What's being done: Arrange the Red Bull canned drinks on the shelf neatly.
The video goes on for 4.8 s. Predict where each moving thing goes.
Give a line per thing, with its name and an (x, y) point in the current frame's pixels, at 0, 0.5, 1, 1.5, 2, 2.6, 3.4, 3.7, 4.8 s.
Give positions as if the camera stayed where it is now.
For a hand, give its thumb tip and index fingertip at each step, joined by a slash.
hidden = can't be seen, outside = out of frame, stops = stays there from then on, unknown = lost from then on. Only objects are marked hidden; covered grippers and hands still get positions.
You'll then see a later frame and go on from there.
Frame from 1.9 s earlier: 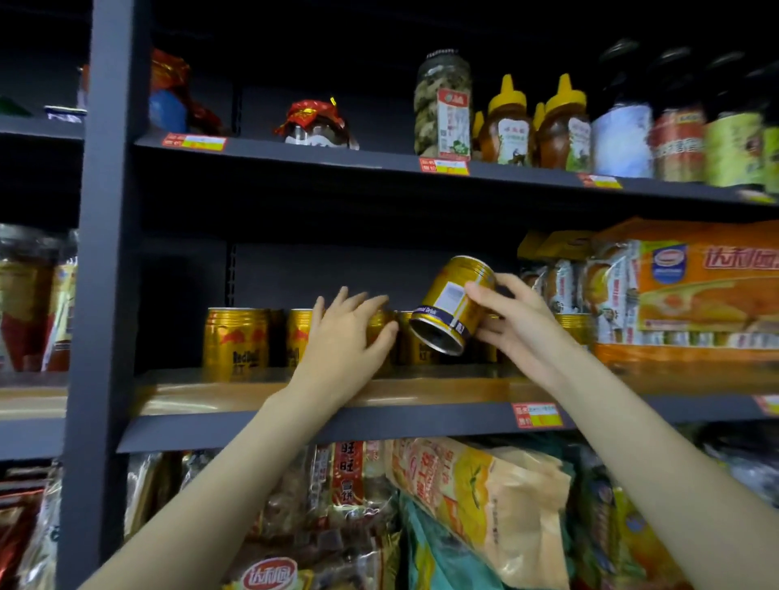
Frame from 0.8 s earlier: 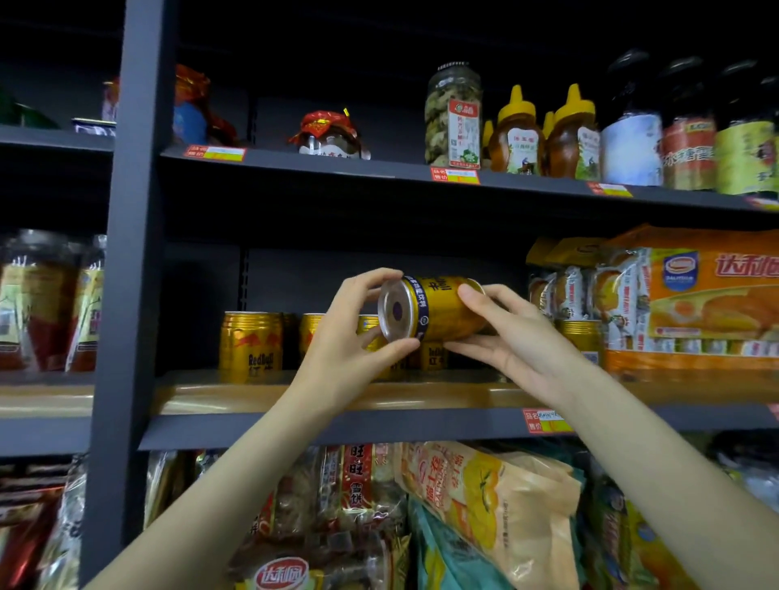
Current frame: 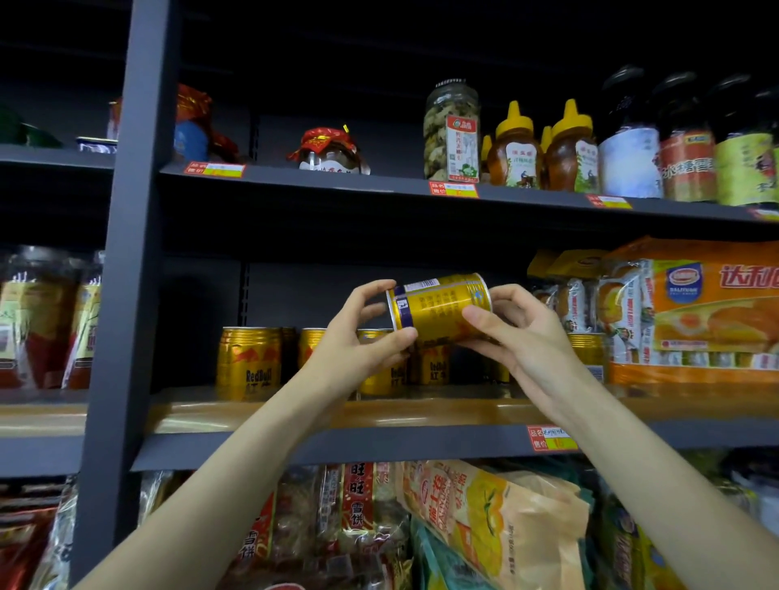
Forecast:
gold Red Bull can: (439, 310) (437, 292) (446, 292) (441, 294) (436, 289) (471, 346) (473, 352) stops
gold Red Bull can: (432, 365) (432, 365) (432, 365) (432, 365) (432, 365) (432, 365) (427, 354) (453, 291) (429, 303)
left hand: (415, 328)/(402, 277) (451, 335)/(410, 239) (437, 344)/(422, 270) (438, 363)/(415, 291) (432, 355)/(415, 286) (392, 341)/(388, 316) (389, 341)/(386, 316) (405, 342)/(391, 308) (443, 344)/(419, 270)
right hand: (470, 313)/(471, 301) (464, 309)/(442, 311) (478, 295)/(473, 266) (429, 344)/(456, 255) (423, 341)/(445, 261) (453, 351)/(467, 330) (410, 347)/(418, 318) (447, 271)/(463, 261) (455, 290)/(432, 301)

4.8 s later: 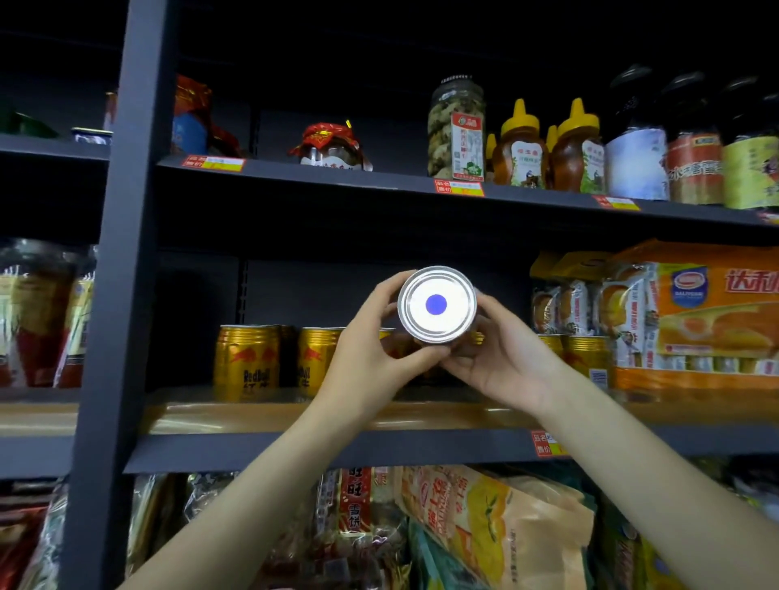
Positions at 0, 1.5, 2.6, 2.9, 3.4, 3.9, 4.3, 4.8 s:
gold Red Bull can: (437, 305) (442, 319) (493, 362) (512, 365) stops
gold Red Bull can: (427, 356) (427, 356) (427, 356) (427, 356) (429, 359) (478, 299) (474, 307) (475, 321)
left hand: (448, 346)/(424, 270) (444, 362)/(436, 274) (404, 338)/(412, 321) (403, 336)/(412, 323) (406, 337)/(414, 325) (407, 322)/(408, 297) (475, 339)/(442, 299) (459, 326)/(443, 306)
right hand: (460, 290)/(435, 301) (476, 307)/(452, 295) (463, 363)/(479, 325) (444, 339)/(446, 305) (418, 353)/(404, 323) (473, 271)/(485, 255) (492, 298)/(483, 269) (493, 321)/(490, 271)

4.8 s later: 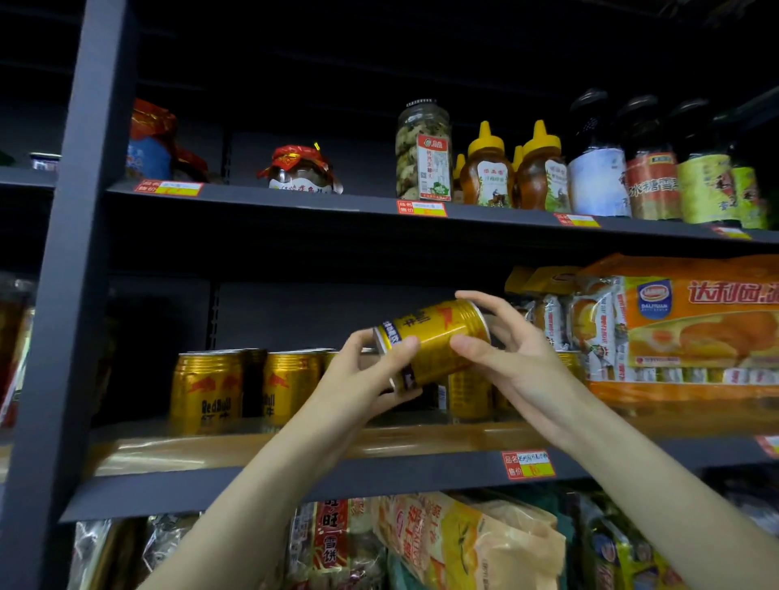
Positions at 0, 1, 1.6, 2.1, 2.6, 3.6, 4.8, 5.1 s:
gold Red Bull can: (432, 343) (447, 319) (453, 333) (486, 365) (467, 377) (478, 384) (469, 389) (469, 389)
left hand: (419, 348)/(408, 326) (447, 360)/(435, 278) (443, 388)/(431, 319) (383, 360)/(382, 329) (384, 357)/(382, 326) (464, 407)/(445, 340) (382, 398)/(379, 341) (382, 395)/(381, 336)
right hand: (453, 342)/(452, 291) (474, 315)/(437, 303) (453, 359)/(465, 277) (460, 337)/(477, 321) (436, 359)/(464, 337) (473, 387)/(464, 346) (406, 369)/(386, 337) (398, 345)/(395, 348)

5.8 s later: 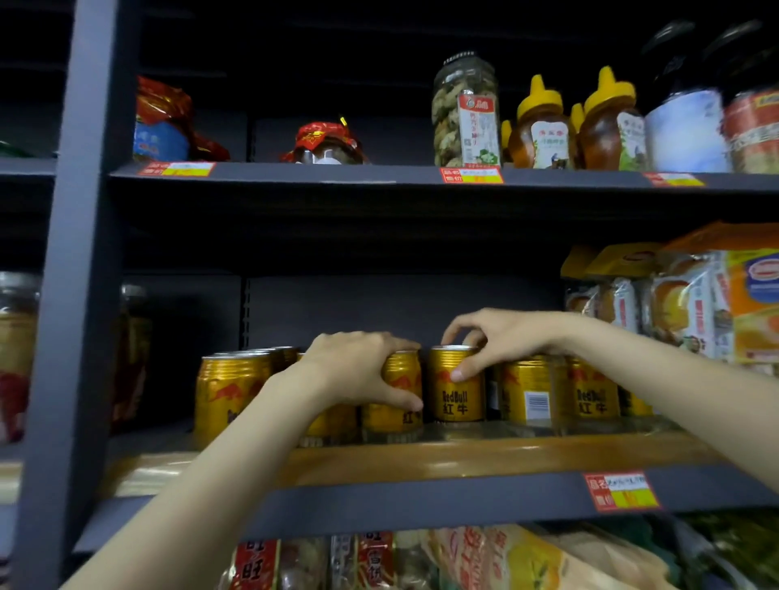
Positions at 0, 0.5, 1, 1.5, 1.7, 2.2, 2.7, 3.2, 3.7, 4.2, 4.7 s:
gold Red Bull can: (458, 384) (507, 296) (508, 326) (493, 320) (506, 328) (512, 336) (595, 358) (536, 365) (540, 388) (552, 389) (542, 387)
gold Red Bull can: (393, 395) (383, 378) (383, 378) (383, 378) (383, 378) (383, 378) (419, 375) (420, 380) (421, 384) stops
left hand: (430, 399)/(426, 332) (552, 381)/(508, 317) (507, 379)/(475, 286) (501, 368)/(479, 270) (510, 376)/(502, 274) (510, 384)/(478, 306) (435, 364)/(428, 335) (439, 372)/(427, 342) (439, 372)/(428, 340) (538, 363)/(522, 310) (558, 387)/(536, 336)
right hand: (444, 375)/(436, 345) (539, 263)/(509, 250) (542, 283)/(515, 291) (545, 314)/(511, 298) (542, 305)/(508, 298) (526, 363)/(515, 265) (558, 329)/(569, 308) (494, 339)/(524, 316) (506, 377)/(524, 341) (593, 380)/(573, 326) (608, 336)/(598, 342)

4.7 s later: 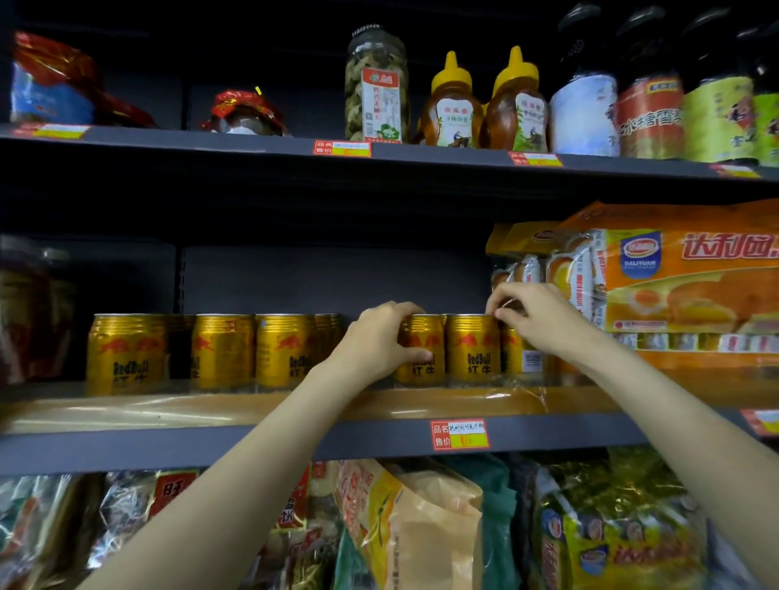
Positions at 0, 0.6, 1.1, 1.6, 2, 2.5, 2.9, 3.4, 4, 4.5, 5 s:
gold Red Bull can: (285, 352) (285, 352) (259, 352) (278, 290) (224, 273) (240, 273) (233, 259) (272, 276) (322, 279) (331, 326) (337, 348)
left hand: (435, 350)/(427, 305) (382, 302)/(383, 275) (247, 320)/(244, 296) (230, 289)/(237, 269) (286, 326)/(253, 243) (269, 303)/(274, 257) (288, 307)/(237, 198) (307, 320)/(308, 276) (307, 322)/(315, 288) (259, 323)/(259, 300) (260, 318)/(263, 292)
right hand: (491, 306)/(482, 311) (433, 304)/(423, 284) (252, 334)/(270, 308) (325, 262)/(344, 254) (321, 248)/(322, 254) (337, 255)/(345, 256) (343, 270)/(328, 279) (329, 302)/(354, 242) (342, 329)/(359, 218) (312, 310)/(353, 288) (352, 354)/(358, 312)

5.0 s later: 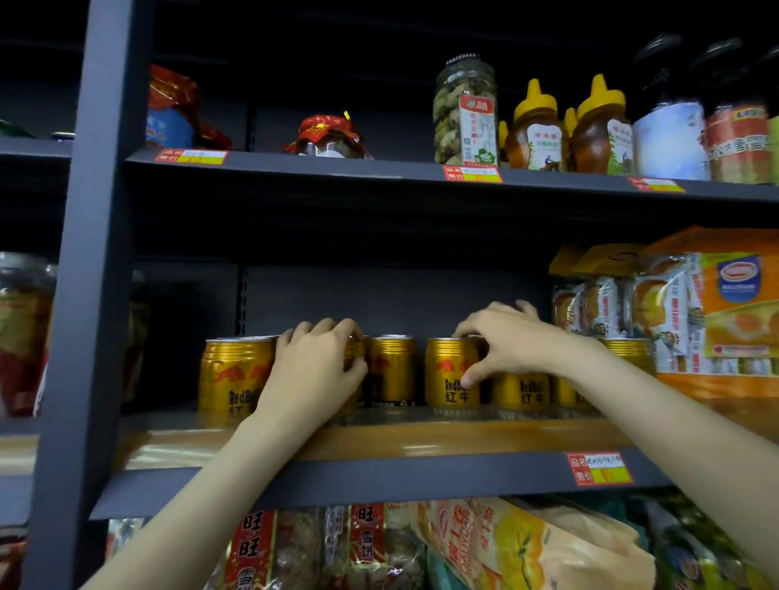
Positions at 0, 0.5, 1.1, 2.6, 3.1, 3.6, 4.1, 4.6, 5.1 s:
gold Red Bull can: (392, 371) (389, 372) (447, 324) (460, 316) (477, 313) (477, 303) (474, 345) (453, 376) (437, 369)
left hand: (364, 342)/(360, 315) (362, 341)/(359, 316) (371, 317)/(369, 298) (494, 361)/(441, 235) (466, 375)/(444, 306) (439, 373)/(430, 310) (359, 343)/(345, 322) (353, 354)/(334, 342) (353, 352)/(333, 346)
right hand: (454, 379)/(448, 335) (395, 369)/(395, 321) (445, 303)/(445, 267) (488, 297)/(455, 309) (497, 313)/(495, 272) (447, 342)/(487, 240) (441, 321)/(464, 301) (449, 391)/(454, 329) (427, 368)/(432, 320)

